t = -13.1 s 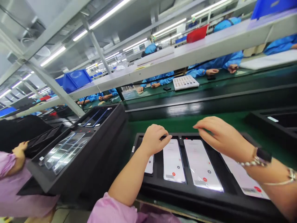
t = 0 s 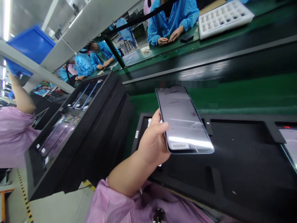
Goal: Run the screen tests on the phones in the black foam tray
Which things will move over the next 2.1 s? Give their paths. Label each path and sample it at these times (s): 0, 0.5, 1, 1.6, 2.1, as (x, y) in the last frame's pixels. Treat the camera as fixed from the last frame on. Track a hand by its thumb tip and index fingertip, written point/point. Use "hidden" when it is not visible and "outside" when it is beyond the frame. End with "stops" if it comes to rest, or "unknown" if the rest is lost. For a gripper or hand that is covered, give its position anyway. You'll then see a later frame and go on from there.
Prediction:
blue-edged smartphone: (183, 120) (187, 121) (188, 127) (192, 137) (190, 149)
left hand: (170, 118)/(175, 106) (199, 144)/(172, 105) (182, 126)/(176, 109) (197, 123)/(174, 105) (196, 126)/(180, 118)

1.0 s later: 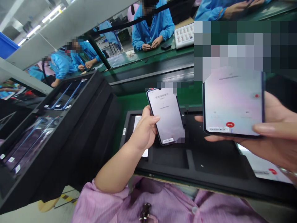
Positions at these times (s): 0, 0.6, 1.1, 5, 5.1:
blue-edged smartphone: (139, 133) (139, 133) (139, 133) (168, 108) (170, 110)
blue-edged smartphone: (166, 116) (171, 127) (170, 140) (170, 153) (170, 153)
blue-edged smartphone: (233, 93) (239, 95) hidden (215, 157) (215, 157)
left hand: (161, 114)/(157, 104) (173, 113)/(157, 101) (173, 117)/(162, 112) (165, 108)/(159, 97) (169, 110)/(160, 97)
right hand: (243, 114)/(228, 86) (272, 95)/(216, 92) unknown

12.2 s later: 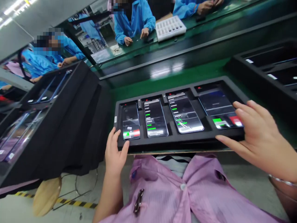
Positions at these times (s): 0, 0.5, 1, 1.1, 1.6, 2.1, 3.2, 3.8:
blue-edged smartphone: (131, 121) (131, 121) (131, 121) (131, 121) (131, 121) (131, 121) hidden (290, 44)
blue-edged smartphone: (155, 117) (155, 117) (155, 117) (155, 117) (155, 117) (155, 117) hidden outside
blue-edged smartphone: (184, 112) (184, 112) (184, 112) (184, 112) (184, 112) (184, 112) hidden outside
blue-edged smartphone: (219, 107) (219, 107) (219, 107) (219, 107) (219, 107) (219, 107) hidden outside
black foam tray: (176, 116) (176, 116) (176, 116) (176, 116) (176, 116) (176, 116) hidden outside
left hand: (127, 140)/(120, 130) (128, 138)/(114, 125) (149, 132)/(142, 118) (151, 130)/(145, 116) (153, 128)/(147, 115) (153, 128)/(146, 116) (132, 95)/(137, 79) (145, 114)/(143, 104)

